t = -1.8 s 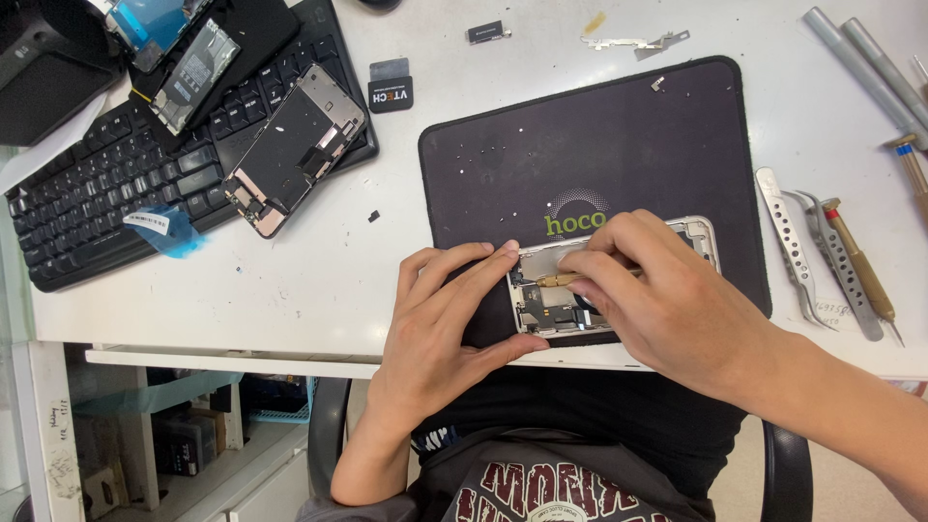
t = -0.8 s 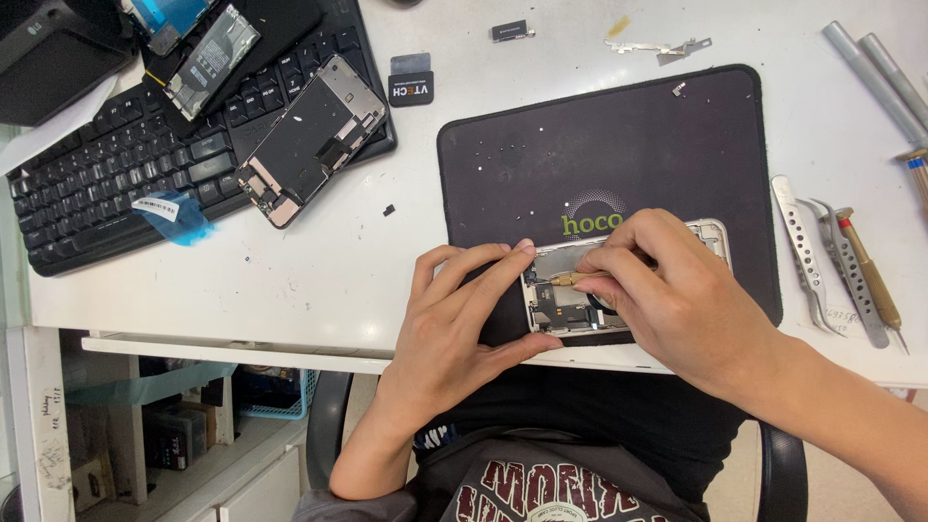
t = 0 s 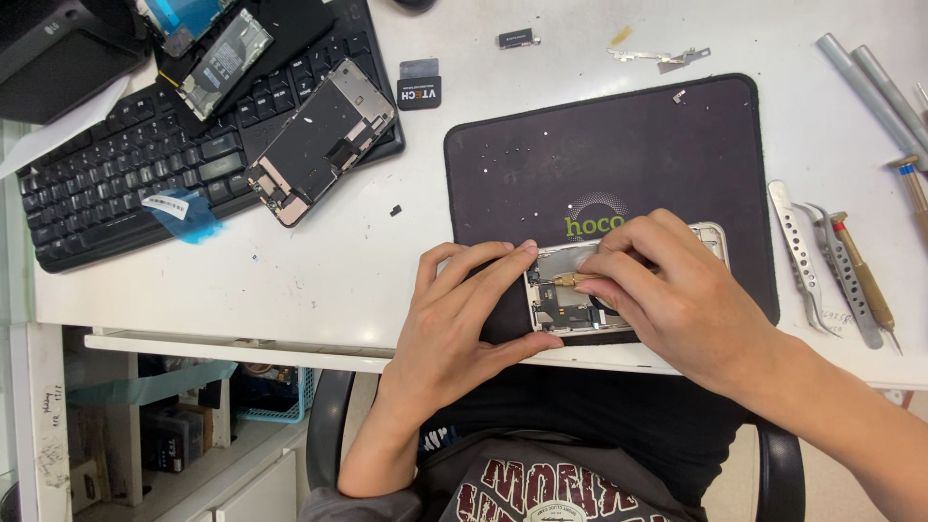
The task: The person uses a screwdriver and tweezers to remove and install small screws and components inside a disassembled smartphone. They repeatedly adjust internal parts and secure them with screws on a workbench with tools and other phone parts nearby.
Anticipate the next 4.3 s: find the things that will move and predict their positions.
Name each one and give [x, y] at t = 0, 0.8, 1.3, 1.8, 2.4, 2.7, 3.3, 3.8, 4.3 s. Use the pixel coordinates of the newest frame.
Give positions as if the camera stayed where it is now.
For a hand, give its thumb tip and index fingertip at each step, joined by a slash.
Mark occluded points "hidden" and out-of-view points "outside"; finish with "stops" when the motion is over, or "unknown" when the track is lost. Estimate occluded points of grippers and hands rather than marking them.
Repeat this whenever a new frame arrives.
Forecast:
brass screwdriver with dark cap: [579, 280] [672, 318] [663, 321] [665, 317] [668, 317] [675, 321] [675, 318] [727, 317] [734, 307]
left hand: [559, 353]/[531, 249] [553, 356]/[546, 305] [543, 356]/[554, 305] [522, 343]/[552, 315] [521, 355]/[561, 315] [520, 356]/[562, 320] [521, 356]/[559, 323] [537, 350]/[566, 289] [536, 344]/[555, 306]
right hand: [580, 296]/[587, 270] [667, 320]/[681, 299] [656, 328]/[672, 305] [661, 323]/[674, 299] [667, 320]/[676, 298] [670, 320]/[678, 300] [670, 319]/[677, 297] [720, 318]/[722, 305] [729, 306]/[730, 297]

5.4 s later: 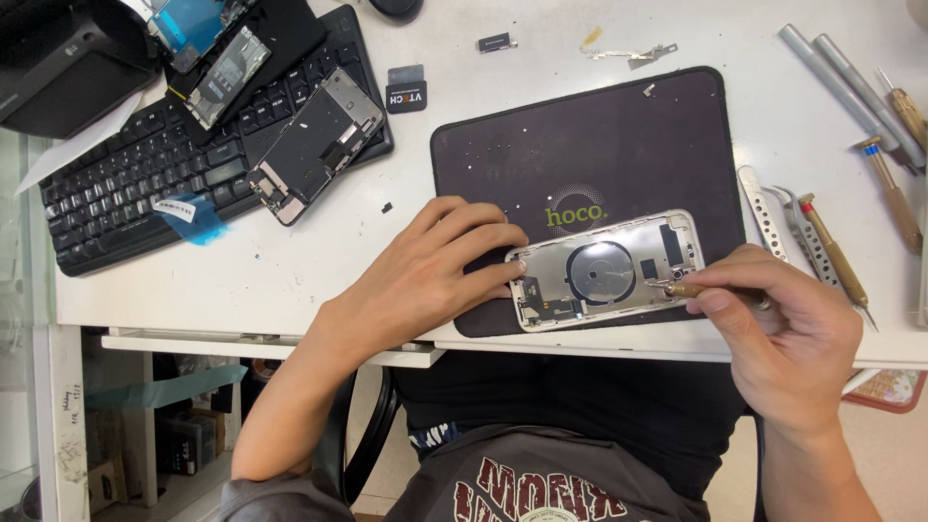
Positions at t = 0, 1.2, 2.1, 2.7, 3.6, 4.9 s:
white phone housing with charging coil: [605, 271] [573, 268] [640, 242] [642, 243] [653, 238] [653, 238]
brass screwdriver with dark cap: [703, 291] [722, 285] [740, 250] [742, 231] stops
left hand: [503, 297]/[521, 270] [529, 358]/[525, 293] [615, 342]/[618, 313] [607, 337]/[615, 316] [577, 329]/[573, 308] [326, 124]/[310, 96]
right hand: [695, 289]/[693, 280] [713, 285]/[713, 280] [737, 246]/[761, 231] [730, 260]/[745, 242] [784, 286]/[800, 270] [776, 268]/[771, 251]

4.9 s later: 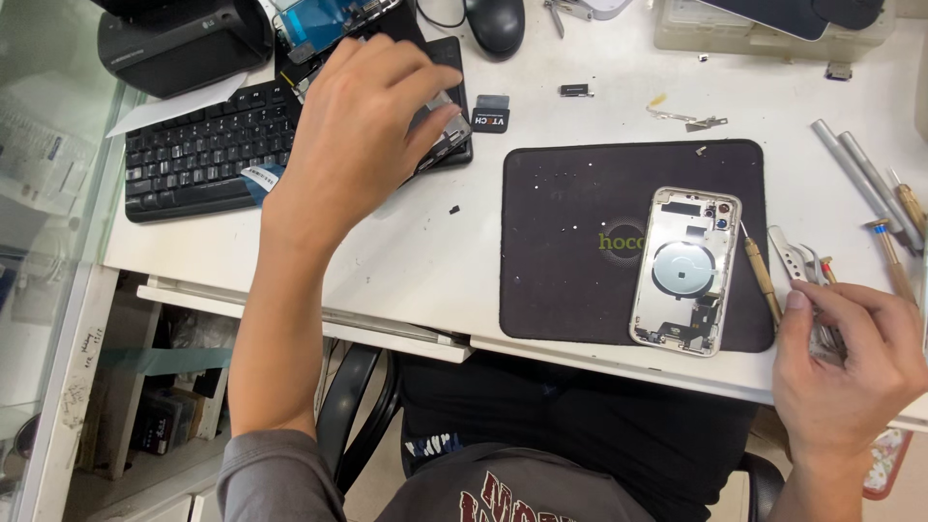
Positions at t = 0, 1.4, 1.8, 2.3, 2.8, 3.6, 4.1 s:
small black rectangular vibration motor: [574, 90] [574, 90] [574, 90] [600, 87] [614, 76] [608, 301] [601, 308]
left hand: [446, 113]/[444, 86] [527, 50]/[529, 25] [553, 114]/[553, 92] [602, 106]/[606, 81] [622, 81]/[620, 71] [607, 315]/[613, 296] [600, 318]/[600, 303]
right hand: [807, 315]/[804, 297] [820, 317]/[827, 309] [856, 322]/[868, 314] outside outside outside outside

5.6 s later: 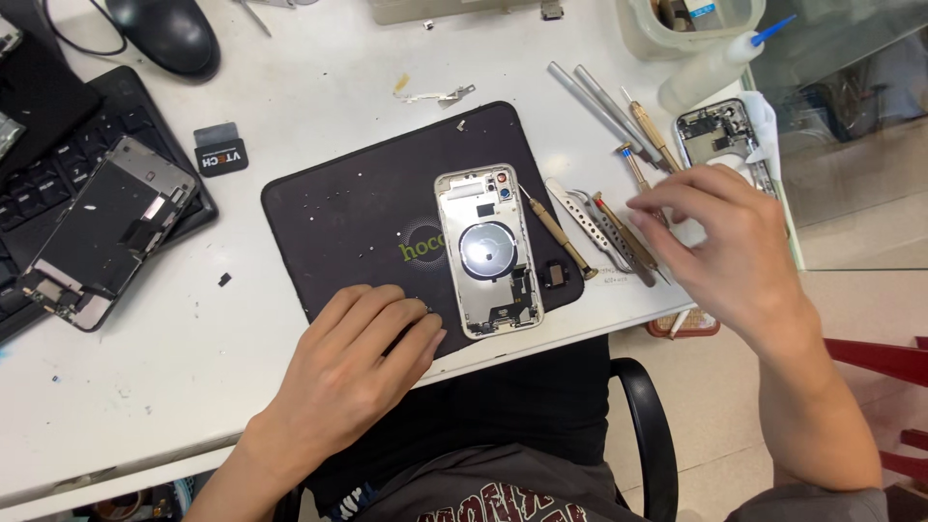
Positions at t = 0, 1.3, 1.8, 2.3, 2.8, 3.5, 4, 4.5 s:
screwdriver with blue band: [639, 177] [377, 206] [377, 215] [385, 220] [394, 221] stops
left hand: [429, 342]/[429, 320] [322, 295]/[315, 284] [328, 298]/[322, 288] [353, 293]/[331, 282] [348, 297]/[333, 295] [353, 299]/[340, 297] [356, 300]/[343, 301] [358, 298]/[343, 305]
right hand: [638, 218]/[636, 201] [353, 238]/[323, 160] [358, 243]/[327, 170] [354, 249]/[339, 154] [363, 253]/[343, 164] [366, 254]/[346, 167] stops

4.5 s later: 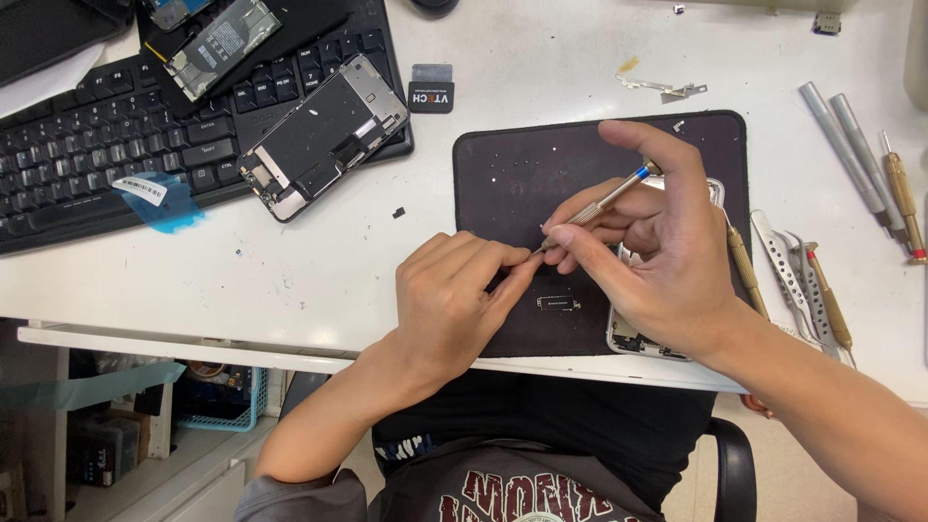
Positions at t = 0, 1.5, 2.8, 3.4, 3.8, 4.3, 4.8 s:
white phone housing with charging coil: [657, 270] [657, 270] [685, 266] [680, 267] [677, 271] [676, 266] [668, 262]
screwdriver with blue band: [599, 204] [672, 253] [727, 356] [685, 362] [682, 359] [684, 359] [683, 367]
left hand: [536, 263]/[522, 265] [558, 295]/[543, 253] [630, 370]/[632, 343] [630, 371]/[635, 342] [621, 367]/[632, 346] [615, 369]/[631, 347] [612, 364]/[625, 347]
right hand: [568, 230]/[606, 135] [640, 267]/[717, 177] [677, 356]/[779, 335] [666, 373]/[699, 358] [670, 386]/[680, 365] [662, 380]/[680, 358] [657, 381]/[676, 362]

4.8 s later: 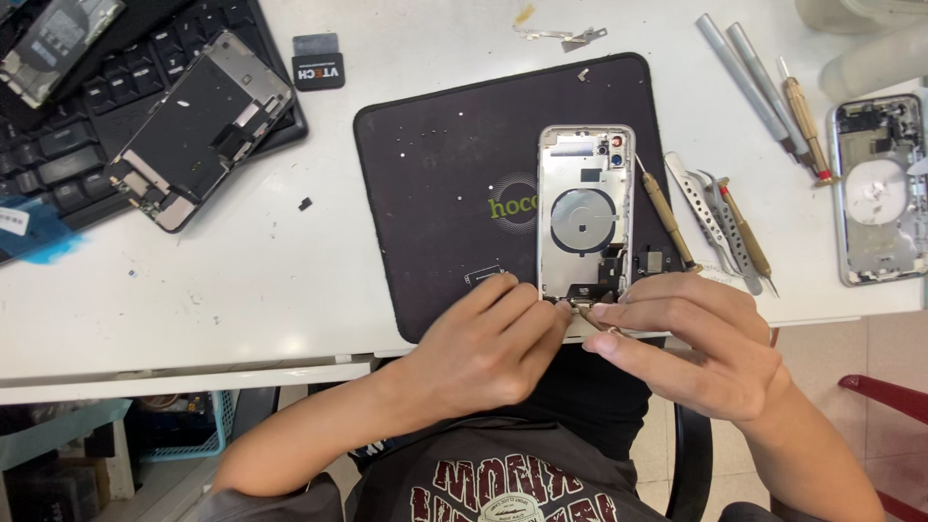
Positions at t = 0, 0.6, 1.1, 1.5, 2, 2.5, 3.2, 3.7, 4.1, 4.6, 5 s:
screwdriver with blue band: [606, 325] [605, 331] [597, 313] [689, 282] [527, 186] [549, 201] [877, 212] [753, 291] [685, 270] [640, 324] [642, 300]
black phone speaker module: [651, 261] [651, 261] [651, 261] [651, 261] [651, 261] [651, 261] [651, 261] [651, 261] [656, 267] [595, 305] [602, 301]
left hand: [546, 332]/[556, 313] [551, 328]/[562, 304] [550, 326]/[563, 302] [527, 341]/[527, 319] [452, 258]/[443, 249] [479, 258]/[461, 233] [495, 260]/[485, 253] [514, 280]/[509, 268] [552, 343]/[572, 322] stops
right hand: [587, 342]/[595, 321] [592, 347]/[583, 328] [597, 328]/[599, 310] [665, 276]/[729, 218] [530, 191]/[537, 134] [554, 190]/[568, 124] [870, 208]/outside [732, 285]/[737, 220] [664, 292]/[673, 251] [616, 340]/[609, 286] [619, 326]/[618, 283]

